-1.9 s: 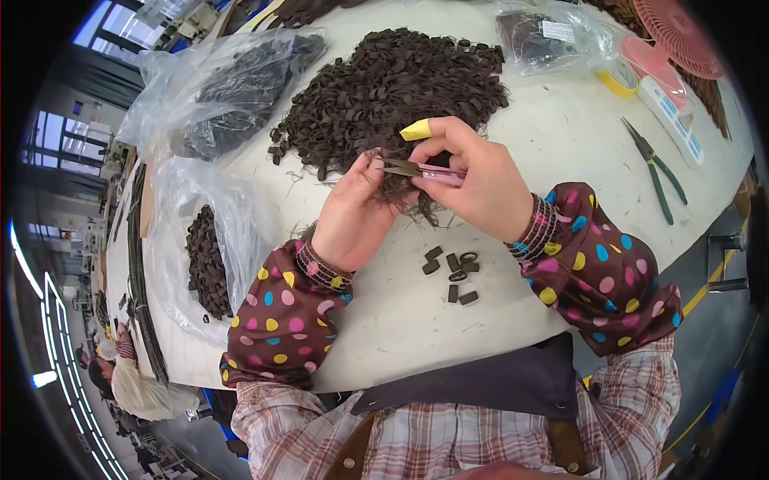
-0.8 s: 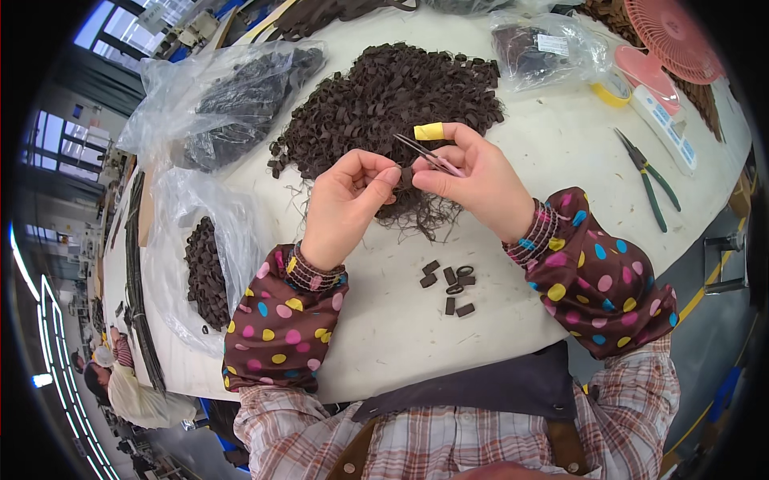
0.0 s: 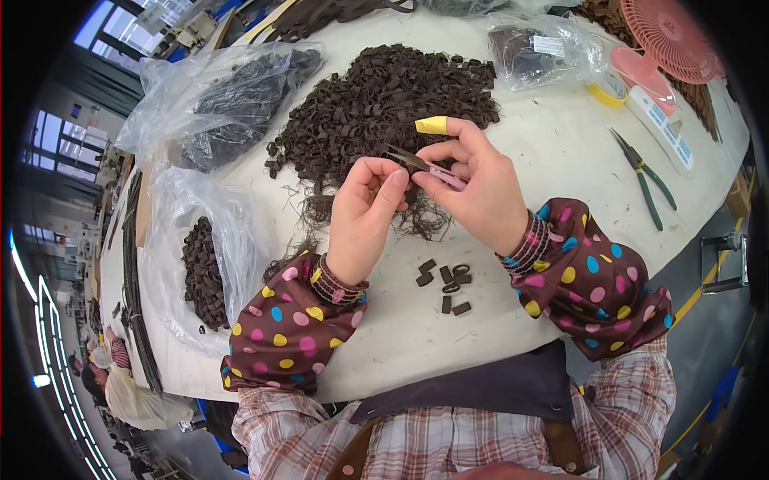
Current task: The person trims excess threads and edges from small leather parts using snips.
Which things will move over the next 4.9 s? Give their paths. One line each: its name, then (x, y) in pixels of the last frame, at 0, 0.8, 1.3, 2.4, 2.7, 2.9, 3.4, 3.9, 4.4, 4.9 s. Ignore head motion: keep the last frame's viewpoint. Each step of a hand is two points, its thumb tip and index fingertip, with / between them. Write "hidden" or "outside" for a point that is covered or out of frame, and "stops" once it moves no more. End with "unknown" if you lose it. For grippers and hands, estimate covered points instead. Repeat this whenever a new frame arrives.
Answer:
pink-handled thread snips: (430, 169) (441, 151) (430, 173) (429, 173) (442, 164) (446, 162) (438, 195) (442, 194) (436, 159) (438, 145)
small dark brown leather loop: (411, 172) hidden hidden (415, 178) (427, 172) (432, 173) (406, 192) (415, 191) (420, 176) (401, 173)
tangle of dark thread scraps: (421, 222) (423, 222) (327, 237) (308, 236) stops
left hand: (402, 173)/(401, 171) (406, 240)/(422, 221) (299, 257)/(310, 239) (409, 183)/(400, 178) (415, 203)/(406, 194) (392, 193)/(389, 171) (385, 161)/(423, 192) (402, 184)/(413, 205) (405, 190)/(418, 189) (389, 185)/(394, 182)
right hand: (424, 178)/(430, 129) (440, 158)/(440, 112) (436, 175)/(428, 131) (428, 179)/(431, 132) (440, 171)/(442, 120) (444, 170)/(443, 116) (442, 202)/(423, 137) (442, 194)/(439, 131) (426, 179)/(429, 147) (435, 161)/(442, 136)

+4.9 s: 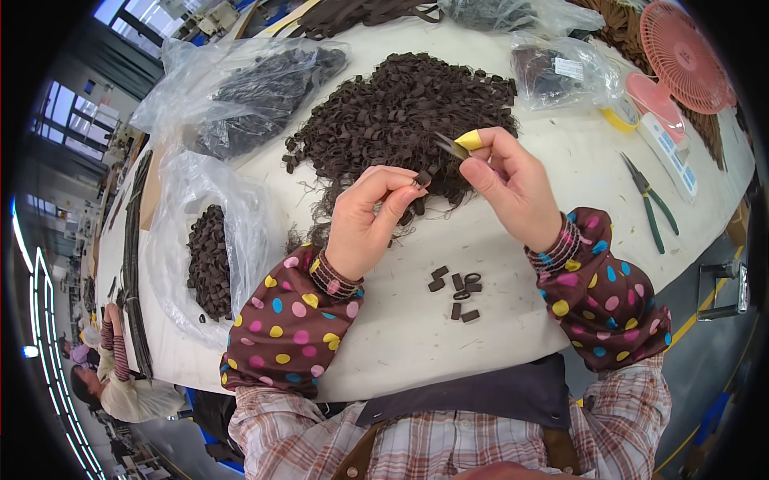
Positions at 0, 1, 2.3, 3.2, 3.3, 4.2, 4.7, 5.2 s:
pink-handled thread snips: (463, 154) (464, 184) (457, 184) (456, 184) (454, 184) (465, 180) (454, 185) (449, 190)
small dark brown leather loop: (423, 179) (435, 196) (438, 189) (419, 186) (420, 187) (424, 190) (429, 201) (418, 195)
left hand: (411, 189)/(415, 186) (413, 195)/(428, 195) (426, 197)/(435, 199) (409, 198)/(412, 195) (411, 200)/(413, 198) (413, 204)/(415, 201) (418, 213)/(422, 214) (405, 199)/(412, 204)
right hand: (459, 169)/(466, 146) (455, 188)/(451, 145) (445, 185)/(454, 154) (458, 198)/(475, 170) (456, 197)/(471, 176) (455, 191)/(470, 172) (438, 192)/(435, 158) (453, 209)/(473, 183)

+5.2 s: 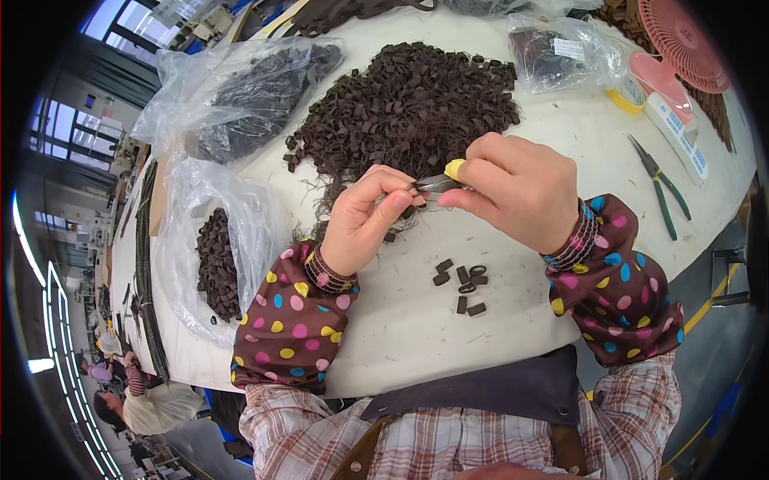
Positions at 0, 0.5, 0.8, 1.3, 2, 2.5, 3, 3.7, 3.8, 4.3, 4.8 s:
pink-handled thread snips: (449, 182) (449, 182) (449, 185) (457, 185) (466, 165) (456, 180) (457, 176) (459, 175) (459, 163) (468, 145) (460, 164)
small dark brown leather loop: (418, 188) (417, 190) (420, 190) (423, 192) (428, 192) (429, 179) (430, 176) (430, 178) (435, 180) (439, 166) (432, 169)
left hand: (405, 194)/(414, 198) (405, 195)/(414, 201) (409, 196)/(416, 202) (409, 200)/(416, 206) (422, 203)/(427, 198) (419, 184)/(417, 165) (424, 192)/(414, 182) (420, 196)/(418, 187) (419, 196)/(420, 189) (393, 184)/(397, 181) (425, 180)/(435, 160)
right hand: (454, 201)/(473, 174) (460, 201)/(476, 179) (458, 205)/(476, 180) (459, 197)/(475, 176) (455, 178)/(453, 126) (442, 188)/(450, 139) (442, 185)/(450, 142) (440, 187)/(452, 141) (443, 178)/(452, 138) (450, 166)/(453, 151) (446, 170)/(455, 137)

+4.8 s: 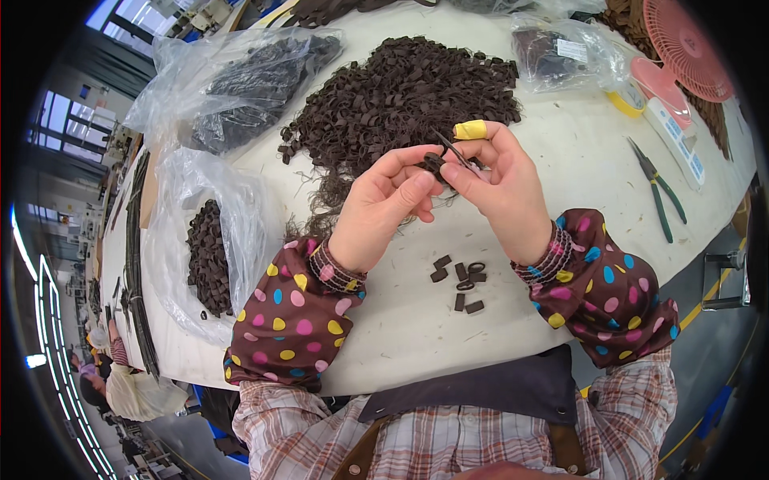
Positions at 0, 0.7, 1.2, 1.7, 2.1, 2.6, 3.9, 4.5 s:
pink-handled thread snips: (461, 160) (467, 155) (444, 169) (441, 172) (459, 167) (454, 164) (447, 194) (452, 193)
small dark brown leather loop: (433, 163) (417, 165) (410, 164) (417, 168) (431, 184) (429, 182) (424, 214) (451, 269)
small dark brown leather loop: (386, 232) (386, 232) (386, 232) (386, 232) hidden hidden hidden (388, 216)
left hand: (425, 174)/(435, 154) (401, 166)/(412, 165) (396, 165)/(407, 167) (403, 168)/(412, 173) (421, 191)/(416, 184) (416, 170)/(405, 165) (406, 178)/(400, 173) (376, 223)/(381, 209)
right hand: (447, 165)/(456, 132) (455, 159)/(462, 141) (461, 187)/(473, 169) (460, 186)/(471, 173) (447, 186)/(447, 144) (438, 176)/(442, 147) (434, 205)/(438, 169) (444, 207)/(439, 185)

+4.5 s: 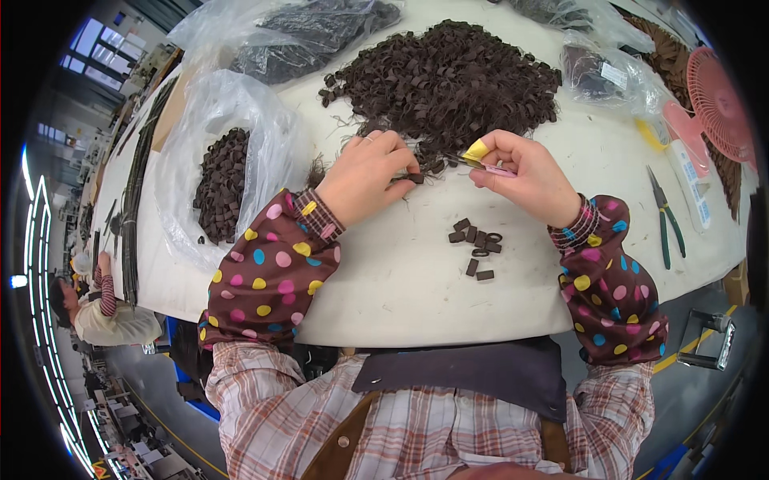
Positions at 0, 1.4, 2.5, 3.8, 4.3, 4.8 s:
pink-handled thread snips: (484, 167) (493, 152) (504, 159) (503, 162) (503, 131) (518, 131)
small dark brown leather loop: (416, 178) (471, 149) (477, 148) (482, 147) (480, 134) (467, 133)
left hand: (403, 181)/(412, 168) (460, 142)/(464, 152) (470, 128)/(486, 150) (470, 138)/(473, 162) (467, 140)/(479, 143) (456, 142)/(459, 140)
right hand: (474, 178)/(474, 157) (489, 153)/(502, 113) (503, 160)/(510, 96) (500, 161)/(513, 103) (491, 142)/(491, 123) (503, 136)/(518, 117)

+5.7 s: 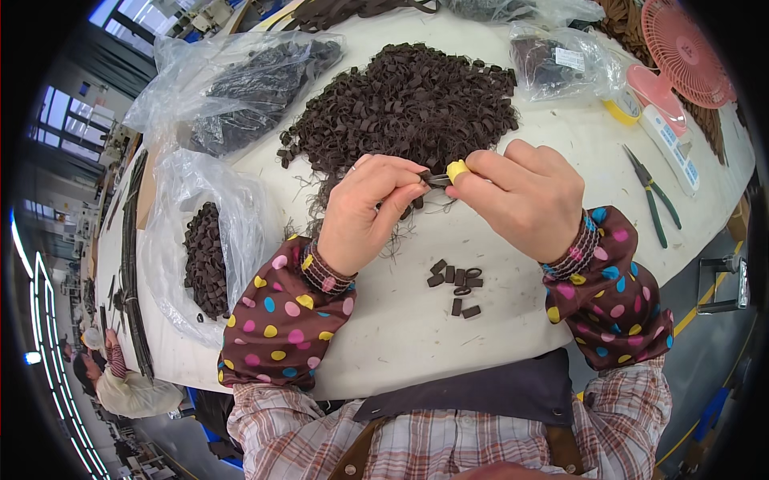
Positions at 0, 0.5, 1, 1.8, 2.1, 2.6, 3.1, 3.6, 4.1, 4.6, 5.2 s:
pink-handled thread snips: (446, 179) (456, 175) (461, 177) (445, 181) (454, 183) (475, 152) (472, 159) (459, 179) (462, 159) (462, 169) (459, 166)
small dark brown leather loop: (427, 176) (437, 187) (416, 181) (421, 185) (419, 189) (438, 164) (431, 169) (429, 174) (439, 175) (443, 179) (433, 173)
left hand: (416, 189)/(417, 185) (428, 200)/(430, 197) (404, 190)/(411, 192) (409, 192)/(415, 192) (410, 193)/(421, 196) (407, 184)/(403, 161) (421, 181)/(420, 158) (415, 185)/(417, 159) (430, 188)/(441, 193) (405, 168)/(410, 147) (423, 182)/(418, 174)
right hand: (468, 192)/(481, 183) (444, 188)/(443, 138) (459, 194)/(481, 166) (458, 197)/(477, 181) (446, 197)/(439, 134) (451, 170)/(461, 115) (447, 173)/(459, 124) (443, 184)/(456, 132) (448, 170)/(461, 126) (453, 175)/(459, 127) (445, 174)/(455, 136)

